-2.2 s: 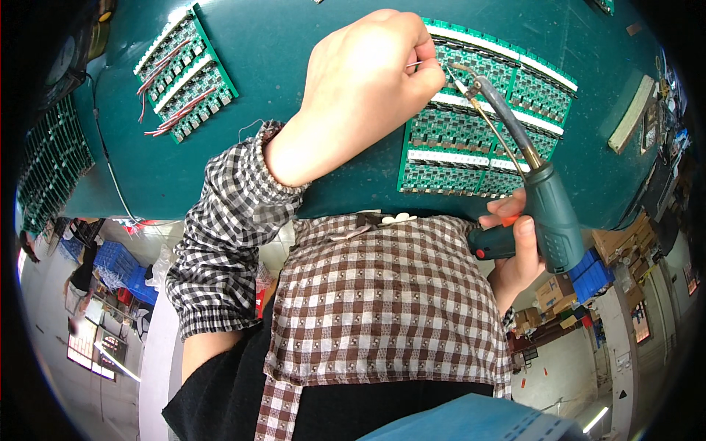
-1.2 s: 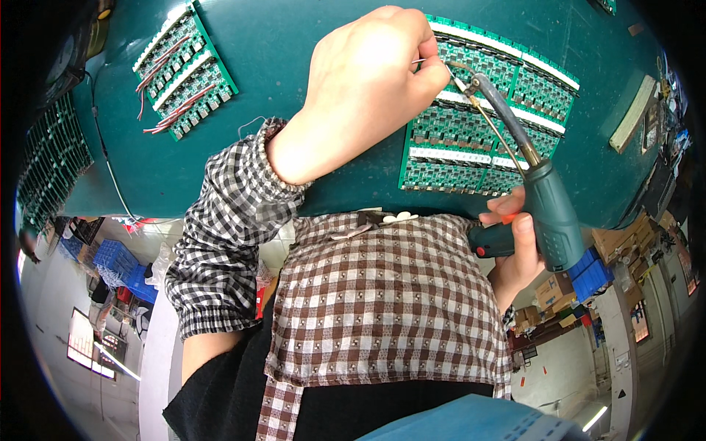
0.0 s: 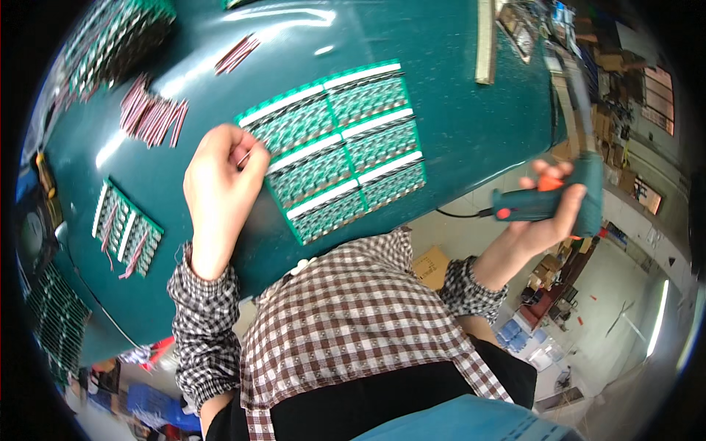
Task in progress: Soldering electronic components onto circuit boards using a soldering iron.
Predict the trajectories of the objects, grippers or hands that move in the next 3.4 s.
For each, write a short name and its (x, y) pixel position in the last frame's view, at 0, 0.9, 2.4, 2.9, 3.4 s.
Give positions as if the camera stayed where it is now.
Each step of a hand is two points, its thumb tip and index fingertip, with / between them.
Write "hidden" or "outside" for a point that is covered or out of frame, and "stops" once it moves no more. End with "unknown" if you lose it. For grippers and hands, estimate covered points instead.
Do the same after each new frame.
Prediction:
green soldering gun: (582, 193) (475, 184) (435, 193) (433, 193) (440, 197)
short red, white and black wire: (243, 160) (252, 149) stops
right hand: (583, 197)/(565, 171) (471, 202)/(444, 176) (412, 216)/(408, 198) (409, 216)/(407, 201) (412, 227)/(410, 197)

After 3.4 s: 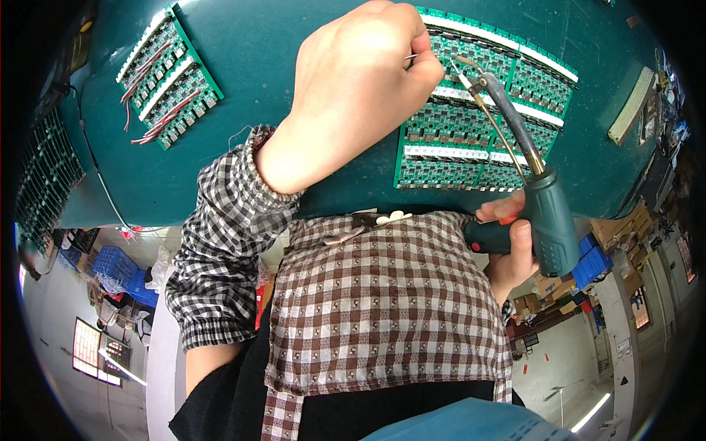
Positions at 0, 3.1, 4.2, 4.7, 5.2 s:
green soldering gun: (548, 212) (548, 215) (589, 194) (594, 183) (589, 178)
short red, white and black wire: (411, 56) (412, 57) (394, 59) (400, 59) (406, 60)
left hand: (418, 51)/(411, 48) (421, 51)/(415, 48) (395, 85)/(423, 65) (389, 93)/(432, 66) (390, 96)/(437, 71)
right hand: (515, 225)/(518, 193) (519, 223)/(516, 199) (590, 213)/(564, 178) (597, 199)/(570, 168) (591, 189)/(565, 161)

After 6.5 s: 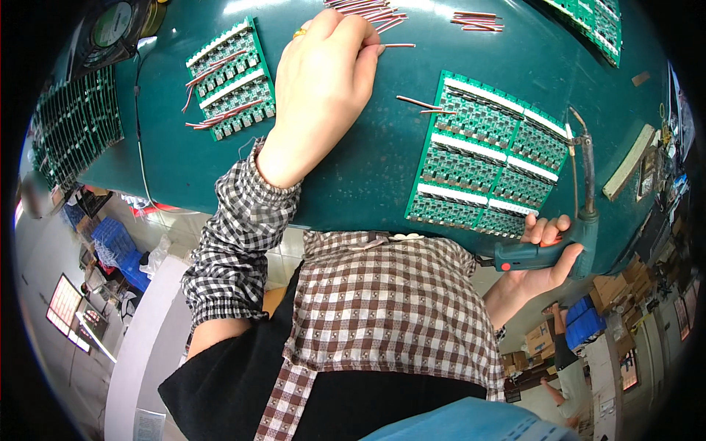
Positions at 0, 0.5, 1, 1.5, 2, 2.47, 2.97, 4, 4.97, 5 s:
green soldering gun: (584, 235) (580, 239) (576, 261) (568, 268) (560, 260) (552, 258) (546, 255) (539, 250) stops
short red, white and black wire: (395, 45) (397, 52) (463, 119) (458, 113) stops
left hand: (373, 45)/(368, 38) (394, 50)/(389, 42) (453, 118)/(445, 108) (449, 107)/(448, 97) (453, 105)/(452, 102) (452, 109)/(454, 105) (453, 111)/(453, 106) (453, 112)/(454, 107) stops
right hand: (581, 250)/(562, 224) (580, 253)/(561, 226) (571, 274)/(554, 240) (553, 280)/(547, 241) (539, 270)/(535, 237) (531, 264)/(532, 232) (523, 261)/(524, 233) (512, 255)/(513, 237) stops

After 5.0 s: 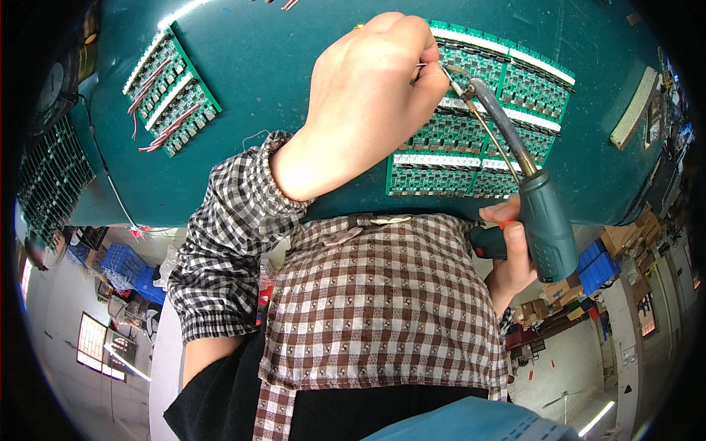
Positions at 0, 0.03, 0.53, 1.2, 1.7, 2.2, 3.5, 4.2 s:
right hand: (512, 221)/(510, 202) (512, 221)/(510, 202) (523, 226)/(524, 196) (512, 227)/(514, 198) stops

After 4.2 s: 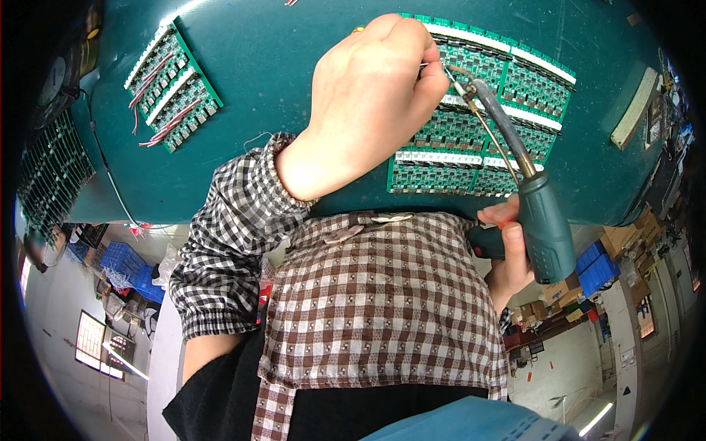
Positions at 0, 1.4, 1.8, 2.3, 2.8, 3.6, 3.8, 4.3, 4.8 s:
green soldering gun: (544, 217) (585, 224) (582, 225) (581, 226) (579, 226) (577, 233) (572, 233) (565, 231) (555, 224)
short red, white and black wire: (424, 64) (390, 58) (390, 58) (390, 58) (390, 58) hidden hidden hidden hidden
short red, white and black wire: hidden outside outside outside (360, 8) (403, 36) (414, 44) (437, 63) (440, 64)
left hand: (422, 63)/(422, 58) (303, 9)/outside (299, 18)/(289, 15) (330, 5)/outside (337, 20)/(342, 11) (424, 59)/(423, 52) (439, 59)/(436, 53) stops
right hand: (509, 223)/(511, 201) (569, 236)/(557, 192) (567, 236)/(561, 196) (562, 233)/(555, 198) (562, 233)/(557, 194) (559, 244)/(557, 202) (553, 241)/(551, 199) (542, 238)/(540, 199) (528, 229)/(528, 196)

